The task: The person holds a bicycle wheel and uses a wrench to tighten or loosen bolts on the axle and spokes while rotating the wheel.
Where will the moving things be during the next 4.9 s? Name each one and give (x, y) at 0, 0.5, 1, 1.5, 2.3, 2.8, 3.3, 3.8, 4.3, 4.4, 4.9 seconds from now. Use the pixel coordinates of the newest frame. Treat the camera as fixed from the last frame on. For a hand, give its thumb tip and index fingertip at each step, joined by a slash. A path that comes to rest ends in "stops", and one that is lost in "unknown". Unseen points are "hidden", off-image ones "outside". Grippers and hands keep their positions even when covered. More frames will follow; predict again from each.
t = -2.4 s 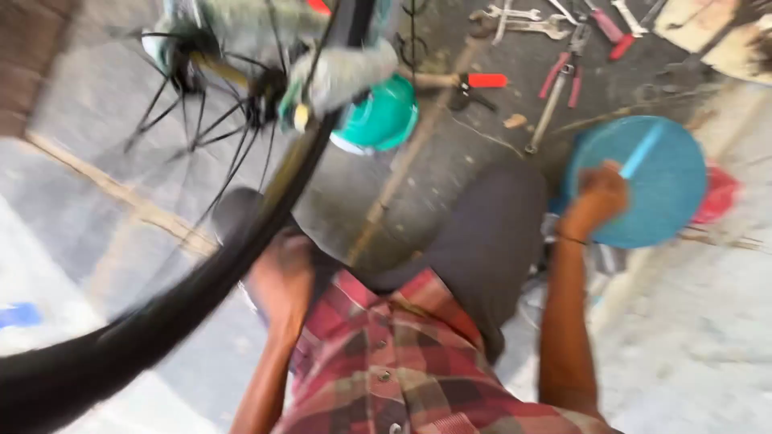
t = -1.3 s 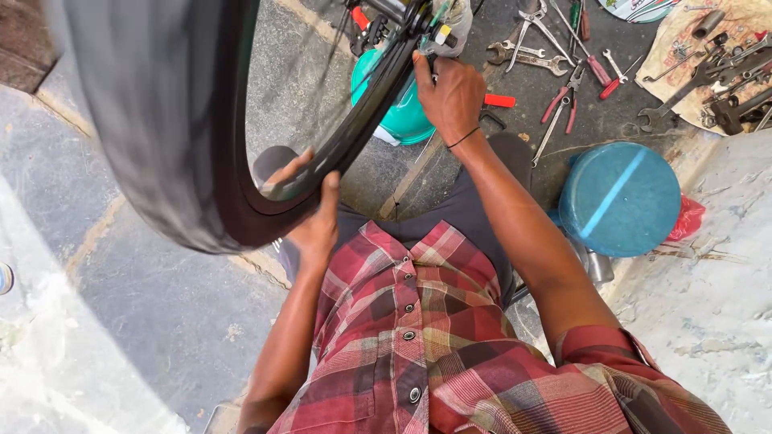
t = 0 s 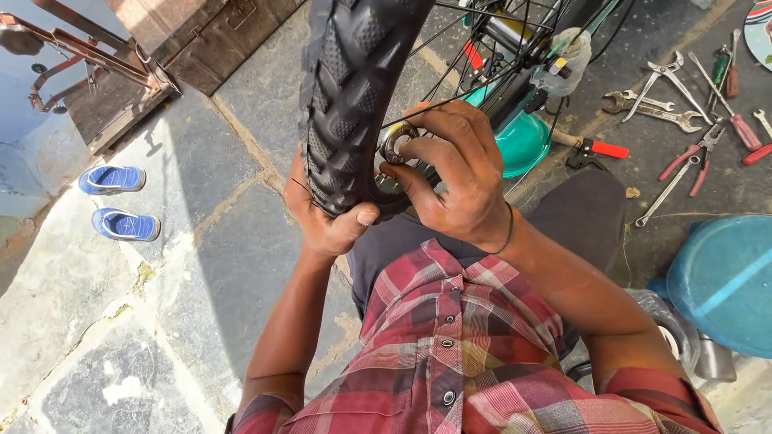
bicycle wheel with black knobby tire: (374, 96) (377, 96) (370, 114) (369, 108) (367, 115) (351, 106) (355, 107) (348, 116) (349, 121) (347, 116) (349, 109)
round metal spoke wrench: (397, 142) (433, 149) (404, 150) (384, 146) (386, 145) (400, 164) (388, 101) (382, 106) (384, 123) (381, 121) (395, 101)
left hand: (371, 212)/(331, 128) (375, 211)/(341, 137) (373, 210)/(336, 140) (374, 209)/(349, 144) (376, 193)/(359, 153) (369, 202)/(332, 129) (350, 193)/(298, 82) (348, 195)/(340, 119) (352, 197)/(349, 121) (352, 194)/(344, 116) (355, 188)/(342, 109)
right hand: (389, 163)/(407, 141) (423, 185)/(430, 158) (390, 172)/(412, 141) (385, 161)/(374, 129) (414, 136)/(395, 112) (415, 165)/(414, 138) (394, 97)/(398, 65) (388, 125)/(378, 86) (393, 119)/(391, 94) (399, 121)/(388, 98) (406, 89)/(416, 71)

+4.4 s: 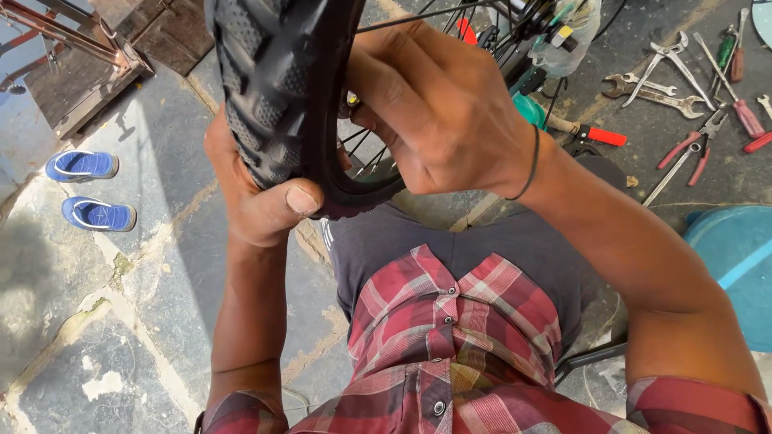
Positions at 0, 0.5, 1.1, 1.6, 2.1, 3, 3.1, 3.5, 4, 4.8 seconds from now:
bicycle wheel with black knobby tire: (308, 96) (309, 87) (317, 99) (315, 94) (325, 108) (337, 116) (337, 116) (371, 108) (354, 112) (355, 109)
round metal spoke wrench: (350, 102) (367, 77) (362, 90) (349, 102) (531, 105) (482, 157) (480, 159) (462, 178) (383, 225) (399, 206)
left hand: (311, 196)/(309, 97) (316, 188)/(305, 87) (308, 189)/(302, 84) (311, 190)/(317, 112) (355, 213)/(309, 148) (389, 115)/(387, 105) (393, 105)/(389, 90) (495, 30)/outside unknown
right hand: (375, 102)/(356, 72) (381, 62)/(390, 35) (363, 93)/(364, 40) (352, 90)/(352, 65) (538, 126)/(521, 105) (526, 60)/(556, 100) (527, 61)/(556, 100) (452, 185)/(460, 180) (354, 240)/(385, 226) (371, 203)/(403, 205)

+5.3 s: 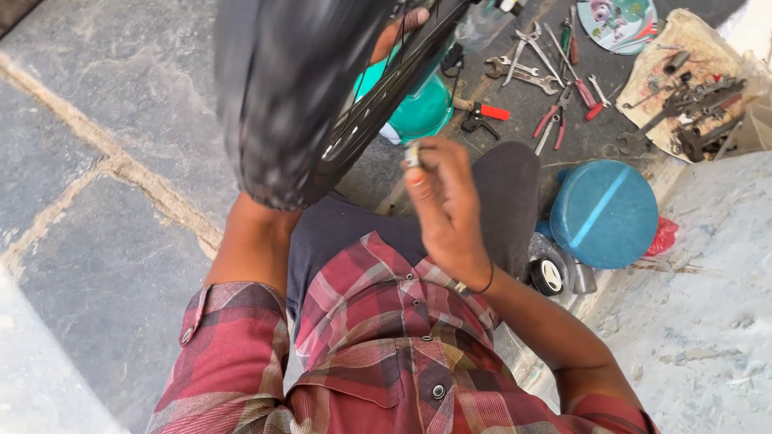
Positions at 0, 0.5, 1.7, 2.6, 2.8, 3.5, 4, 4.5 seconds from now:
bicycle wheel with black knobby tire: (320, 96) (320, 92) (340, 82) (316, 72) (319, 71) (338, 56) (371, 63) (289, 103)
round metal spoke wrench: (411, 157) (363, 122) (369, 97) (356, 108) (350, 97) (364, 81) (388, 52) (457, 62)
left hand: (392, 82)/(367, 35) (298, 215)/(299, 134) (369, 188)/(302, 60) (321, 212)/(290, 92) (326, 208)/(292, 92) (346, 182)/(290, 36) (388, 120)/outside (351, 181)/(345, 170)
right hand: (410, 173)/(409, 161) (362, 147)/(360, 105) (363, 83)/(389, 50) (368, 146)/(347, 68) (358, 124)/(361, 71) (375, 99)/(377, 38) (383, 81)/(407, 32) (448, 78)/(461, 57)

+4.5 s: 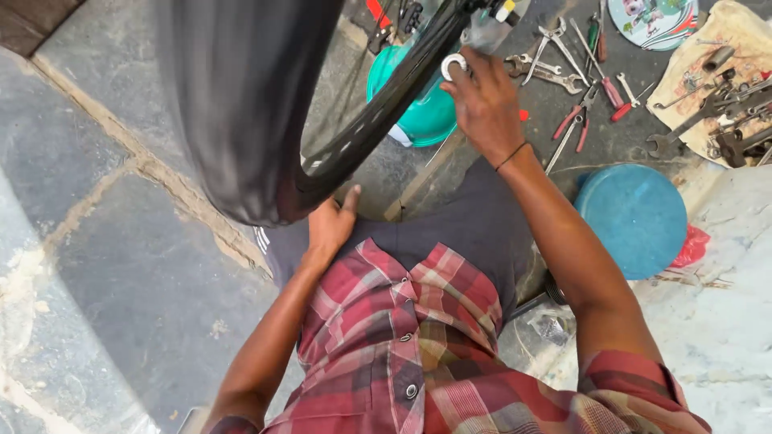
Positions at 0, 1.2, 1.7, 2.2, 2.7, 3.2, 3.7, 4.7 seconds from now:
bicycle wheel with black knobby tire: (289, 108) (291, 116) (292, 119) (274, 99) (267, 93) (266, 88) (263, 97) (250, 111)
round metal spoke wrench: (454, 68) (453, 59) (426, 94) (322, 92) (306, 106) (331, 78) (306, 112) (445, 87)
left hand: (351, 185)/(346, 174) (352, 182)/(314, 150) (304, 241)/(203, 173) (292, 246)/(213, 100) (304, 209)/(251, 112) (309, 205)/(242, 88) (310, 200)/(250, 96) (354, 189)/(334, 170)
right hand: (445, 84)/(457, 62) (442, 75)/(449, 56) (414, 117)/(423, 99) (308, 128)/(321, 75) (309, 100)/(298, 68) (312, 106)/(342, 43) (316, 136)/(293, 77) (436, 106)/(449, 88)

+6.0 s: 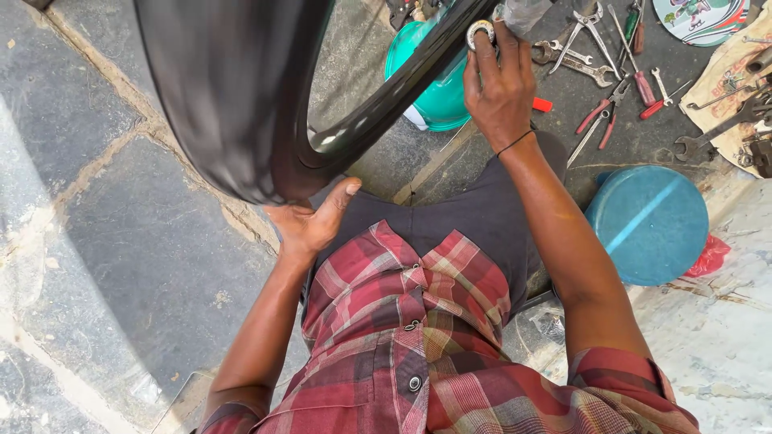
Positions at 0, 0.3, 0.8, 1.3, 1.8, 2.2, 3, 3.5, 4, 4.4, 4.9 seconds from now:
bicycle wheel with black knobby tire: (283, 96) (293, 97) (289, 95) (269, 89) (309, 82) (297, 41) (279, 36) (286, 44) (281, 38) (289, 28) (264, 73)
round metal spoke wrench: (480, 35) (481, 34) (484, 31) (483, 28) (442, 87) (325, 89) (321, 82) (325, 91) (323, 84) (342, 50) (485, 42)
left hand: (353, 179)/(321, 154) (360, 165)/(320, 123) (299, 193)/(92, 117) (369, 152)/(330, 116) (328, 201)/(280, 164) (319, 196)/(242, 78) (317, 188)/(280, 84) (326, 188)/(272, 62) (326, 179)/(286, 98) (330, 178)/(218, 21) (359, 164)/(346, 157)
right hand: (475, 54)/(479, 31) (475, 53)/(480, 31) (476, 53)/(481, 32) (479, 53)/(485, 29) (440, 104)/(450, 82) (332, 116)/(316, 66) (316, 115)/(334, 71) (333, 138)/(302, 55) (342, 60)/(336, 43) (340, 94)/(371, 54) (481, 57)/(490, 35)

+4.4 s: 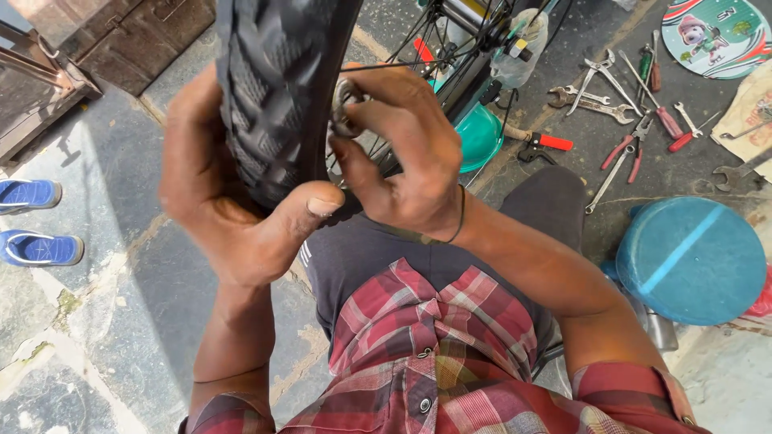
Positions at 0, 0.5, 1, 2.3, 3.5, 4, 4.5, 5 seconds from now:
bicycle wheel with black knobby tire: (308, 96) (301, 130) (314, 133) (312, 120) (323, 140) (327, 112) (311, 106) (313, 96)
round metal spoke wrench: (346, 107) (483, 92) (484, 85) (483, 80) (480, 98) (352, 126) (333, 137) (340, 131)
left hand: (335, 194)/(263, 96) (382, 203)/(371, 197) (373, 198)/(370, 192) (326, 201)/(276, 174) (358, 215)/(326, 184) (337, 216)/(299, 152) (321, 211)/(298, 136) (322, 205)/(284, 126)
right hand: (347, 138)/(365, 109) (482, 104)/(486, 86) (480, 100)/(482, 79) (480, 98)/(483, 77) (470, 117)/(477, 100) (358, 147)/(344, 127) (342, 153)/(325, 118) (338, 141)/(352, 113)

